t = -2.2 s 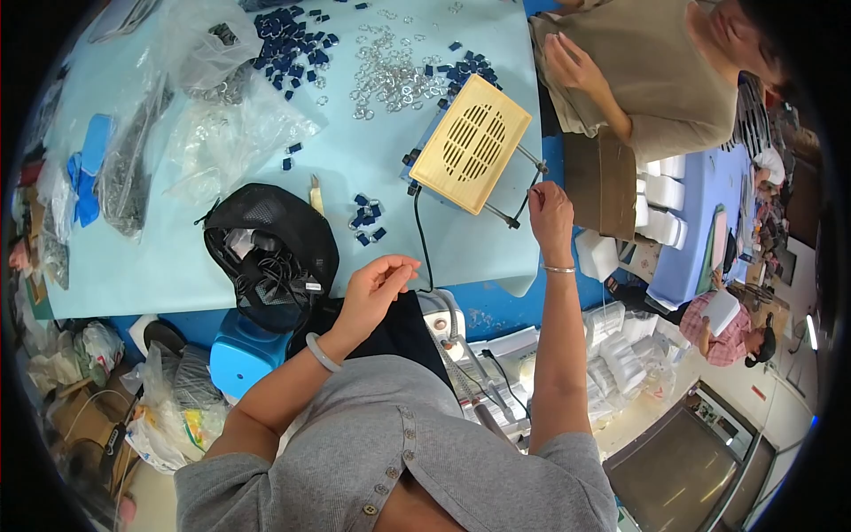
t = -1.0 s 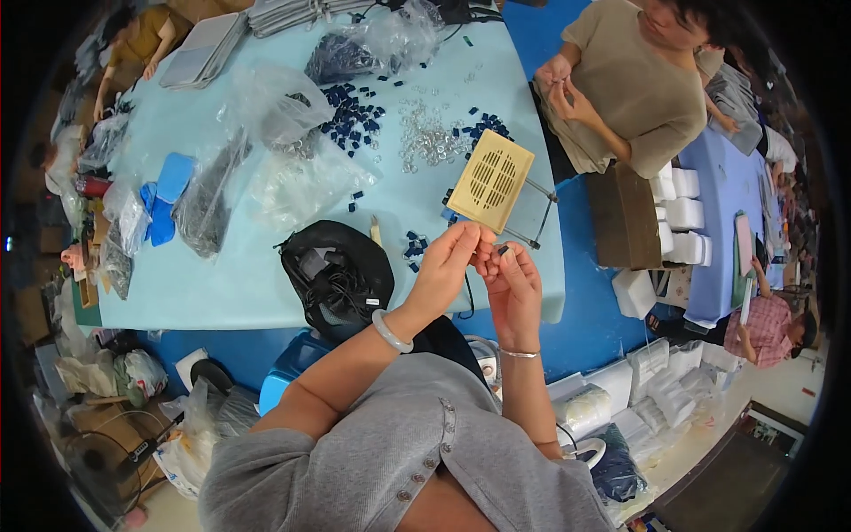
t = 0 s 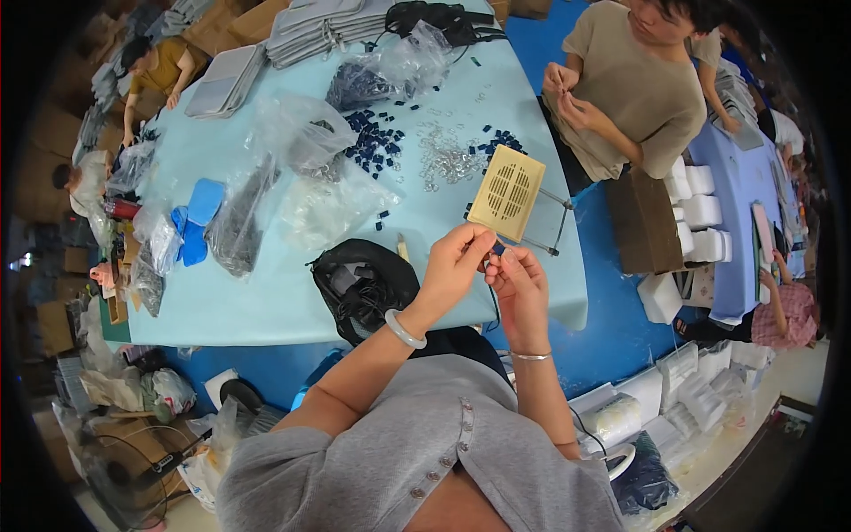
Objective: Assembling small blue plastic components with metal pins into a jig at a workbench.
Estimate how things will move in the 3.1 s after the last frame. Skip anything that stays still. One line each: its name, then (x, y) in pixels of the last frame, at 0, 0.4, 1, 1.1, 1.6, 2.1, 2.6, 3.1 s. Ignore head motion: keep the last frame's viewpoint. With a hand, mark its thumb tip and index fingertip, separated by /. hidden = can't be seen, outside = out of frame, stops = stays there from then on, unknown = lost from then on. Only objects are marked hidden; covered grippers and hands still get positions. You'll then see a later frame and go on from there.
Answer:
small navy blue loop with metal ring: (497, 247) (501, 245) (500, 252) (501, 253) (487, 260) (479, 258) (463, 263) (470, 257)
left hand: (488, 238)/(493, 243) (483, 232)/(494, 236) (483, 246)/(490, 241) (483, 245)/(492, 241) (480, 252)/(481, 255) (459, 243)/(476, 248) (455, 255)/(458, 256) (461, 261)/(463, 244)
right hand: (511, 253)/(503, 251) (516, 253)/(509, 250) (506, 261)/(512, 246) (507, 262)/(512, 249) (486, 267)/(491, 259) (486, 267)/(491, 260) (466, 270)/(470, 263) (470, 267)/(479, 259)

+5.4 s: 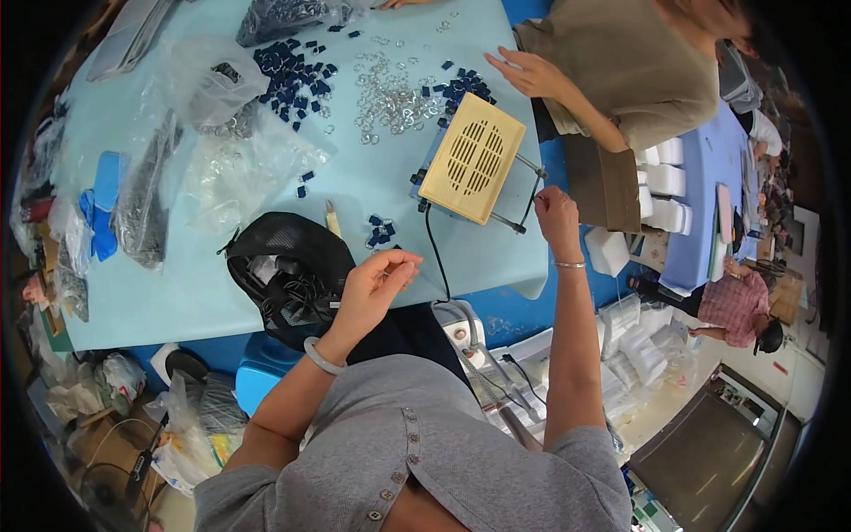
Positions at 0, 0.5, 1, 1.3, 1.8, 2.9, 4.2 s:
small navy blue loop with metal ring: (537, 194) (535, 191) (539, 202) (516, 230) hidden (324, 190) hidden
left hand: (408, 266)/(417, 261) (407, 266)/(416, 262) (409, 267)/(417, 262) (451, 260)/(455, 247) (465, 247)/(466, 241) (331, 184)/(330, 181) (450, 285)/(463, 262)
right hand: (540, 198)/(542, 198) (538, 194)/(541, 193) (541, 201)/(545, 200) (518, 234)/(521, 229) (475, 258)/(479, 254) (418, 258)/(418, 247) (466, 274)/(455, 263)

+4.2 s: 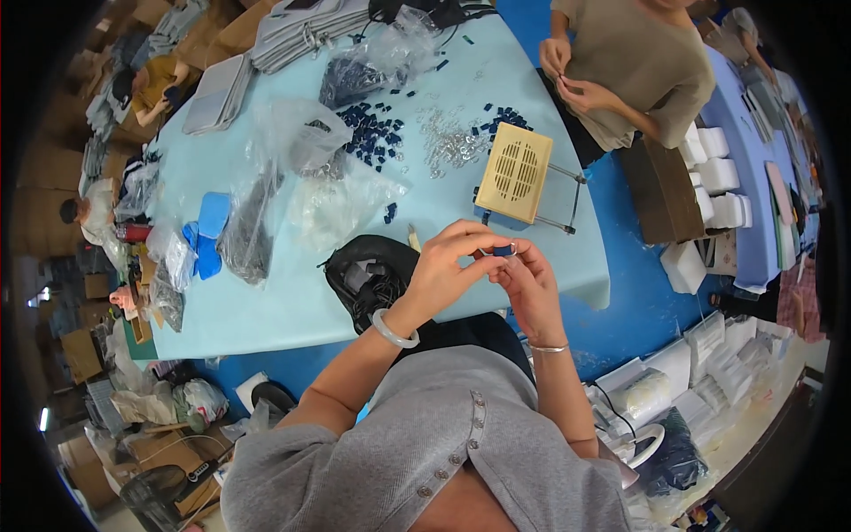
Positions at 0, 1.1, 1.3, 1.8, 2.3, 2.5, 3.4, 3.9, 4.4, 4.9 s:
small navy blue loop with metal ring: (503, 250) (525, 252) (523, 252) (517, 250) (512, 254) (515, 253) (509, 256) (515, 251) (504, 259) (516, 258)
left hand: (499, 262)/(506, 242) (516, 259)/(520, 244) (514, 258)/(521, 240) (512, 259)/(512, 242) (500, 260)/(518, 239) (501, 260)/(518, 240) (503, 255)/(507, 248) (507, 258)/(512, 246) (498, 261)/(494, 257) (506, 252)/(512, 243)
right hand: (513, 255)/(504, 248) (541, 255)/(527, 254) (539, 257)/(527, 254) (521, 260)/(523, 250) (517, 261)/(522, 250) (515, 261)/(520, 251) (514, 262)/(521, 260) (518, 259)/(521, 257) (508, 269)/(516, 271) (523, 258)/(523, 253)

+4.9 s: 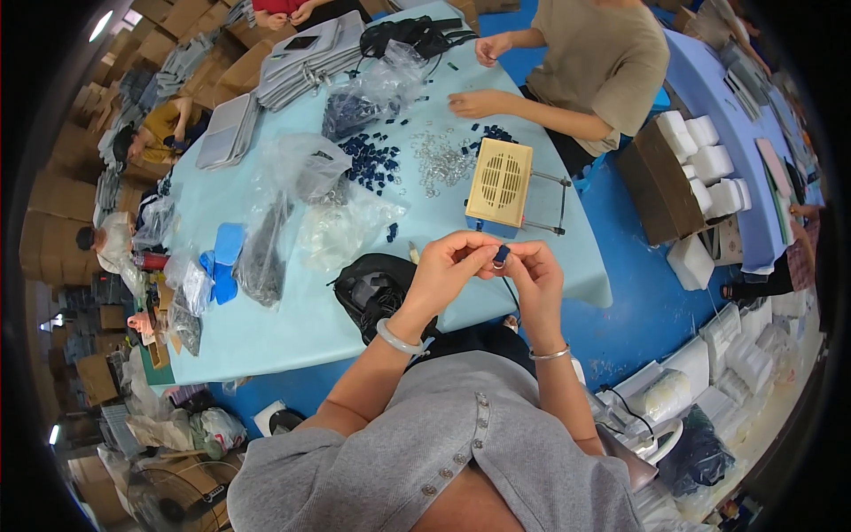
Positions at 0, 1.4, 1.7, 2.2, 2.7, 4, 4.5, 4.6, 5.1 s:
small navy blue loop with metal ring: (501, 255) (498, 241) (494, 243) (501, 239) (490, 256) (496, 232) (504, 239) (510, 239) (482, 243)
left hand: (490, 249)/(496, 242) (491, 245)/(490, 235) (488, 246)/(485, 237) (493, 242)/(494, 238) (484, 245)/(487, 250) (492, 242)/(495, 220) (480, 248)/(481, 230) (473, 243)/(475, 225) (470, 246)/(483, 228)
right hand: (508, 255)/(508, 250) (500, 246)/(503, 239) (499, 247)/(504, 241) (500, 244)/(505, 246) (494, 256)/(497, 268) (507, 238)/(509, 242) (519, 235)/(519, 231) (519, 234)/(519, 228) (494, 241)/(498, 244)

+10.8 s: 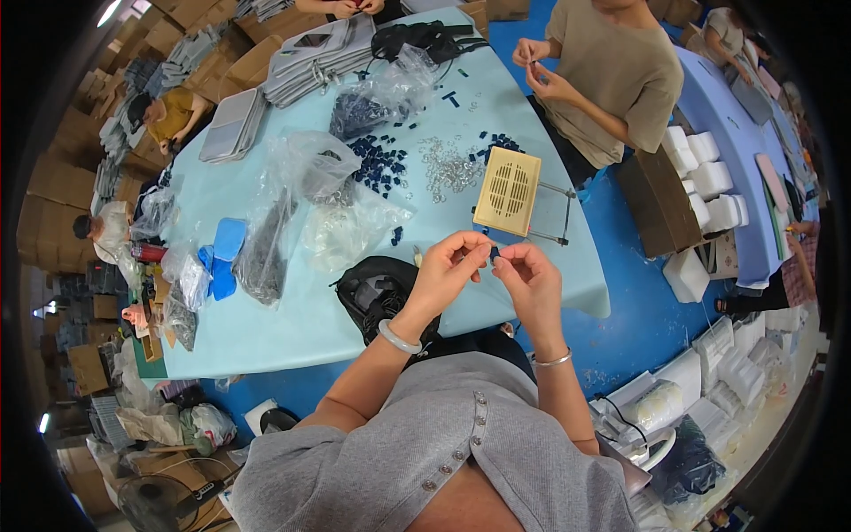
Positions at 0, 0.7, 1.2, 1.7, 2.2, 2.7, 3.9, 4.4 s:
small navy blue loop with metal ring: (495, 253) (505, 254) (509, 255) (518, 259) (579, 227) (577, 222) stops
left hand: (486, 248)/(489, 247) (494, 252)/(495, 255) (497, 248)/(504, 252) (508, 256)/(510, 257) (489, 264)/(498, 260) (480, 272)/(490, 272) (483, 272)/(492, 271) unknown
right hand: (499, 260)/(503, 255) (499, 261)/(505, 254) (515, 259)/(514, 258) (518, 261)/(517, 259) (581, 229)/(584, 230) (580, 223)/(583, 221) stops

